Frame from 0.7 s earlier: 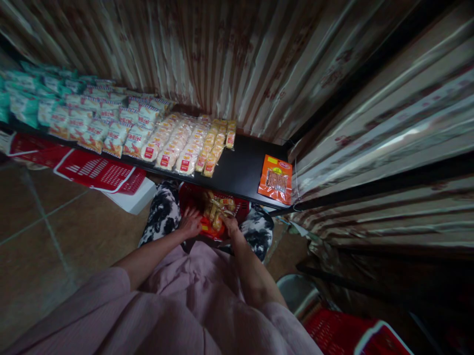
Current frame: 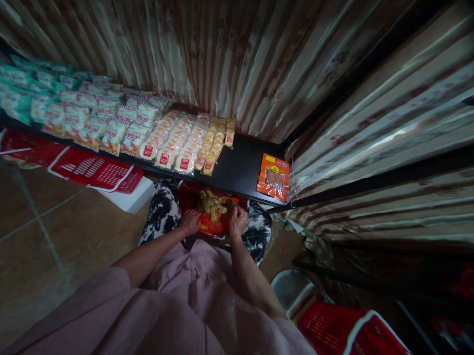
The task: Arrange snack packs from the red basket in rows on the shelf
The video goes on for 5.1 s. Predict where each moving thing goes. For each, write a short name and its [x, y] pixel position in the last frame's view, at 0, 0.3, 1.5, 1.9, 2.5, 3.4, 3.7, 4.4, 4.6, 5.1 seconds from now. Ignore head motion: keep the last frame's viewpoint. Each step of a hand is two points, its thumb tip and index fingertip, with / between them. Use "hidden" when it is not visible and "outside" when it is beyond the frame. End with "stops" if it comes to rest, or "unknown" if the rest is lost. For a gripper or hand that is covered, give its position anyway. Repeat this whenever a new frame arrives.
large orange snack pack: [221, 223] [223, 208] [218, 209] stops
left hand: [200, 223]/[204, 217] [200, 215]/[201, 207] [199, 221]/[206, 214] [199, 222]/[205, 215] [199, 221]/[206, 214] [199, 208]/[200, 211] [197, 209]/[198, 210] [195, 211]/[196, 212] [194, 210]/[195, 211] [195, 210]/[193, 206]
right hand: [239, 209]/[237, 207] [214, 214]/[211, 210] unknown

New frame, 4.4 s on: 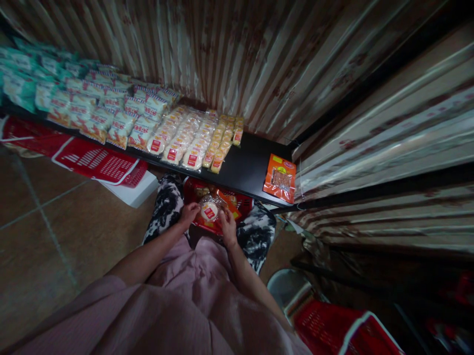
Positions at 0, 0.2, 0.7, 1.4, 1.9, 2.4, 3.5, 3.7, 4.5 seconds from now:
round white cracker pack with red label: [210, 211] [208, 210] [209, 208] [203, 208] [198, 206] [204, 208] [188, 188] [185, 187] [206, 202]
left hand: [199, 208]/[201, 210] [198, 207]/[200, 208] [200, 208]/[197, 203] [199, 203]/[200, 203] [193, 199]/[200, 201] unknown
right hand: [222, 213]/[223, 208] [215, 212]/[216, 208] [215, 212]/[216, 209] [205, 217]/[204, 210] [202, 219]/[199, 218] [205, 212]/[203, 207] [187, 192]/[185, 188] [186, 192]/[183, 189] [210, 206]/[210, 207]

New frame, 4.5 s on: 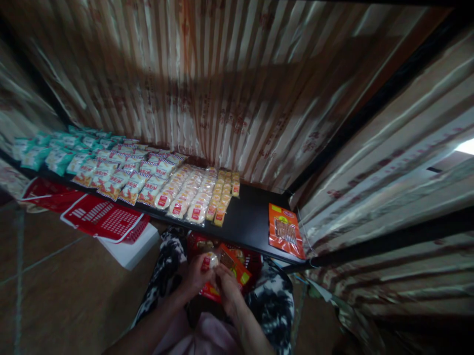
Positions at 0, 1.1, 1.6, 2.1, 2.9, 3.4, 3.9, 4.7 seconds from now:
round white cracker pack with red label: [210, 262] [170, 226] [162, 215] [160, 205] [161, 193] stops
left hand: [209, 272]/[210, 258] [172, 235]/[167, 220] [166, 222]/[158, 209] [166, 211]/[156, 199] [167, 198]/[157, 187] stops
right hand: [214, 268]/[215, 270] [174, 230]/[174, 234] [168, 218]/[167, 218] [167, 210]/[164, 207] [184, 216]/[177, 208] [185, 217]/[179, 210] [185, 217]/[179, 210] [187, 221]/[178, 214]

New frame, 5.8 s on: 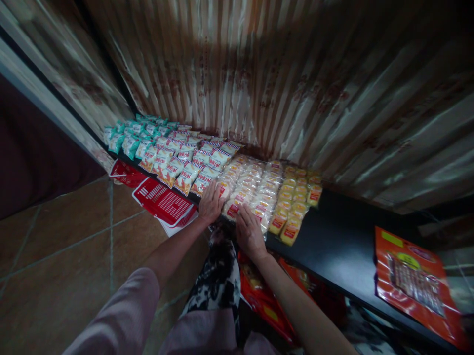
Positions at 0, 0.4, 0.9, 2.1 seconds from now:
left hand: [223, 200]/[219, 185] [225, 199]/[223, 186] [224, 197]/[221, 184] [231, 235]/[233, 218]
right hand: [240, 225]/[233, 215] [240, 225]/[234, 216] [240, 225]/[233, 215] [269, 280]/[258, 266]

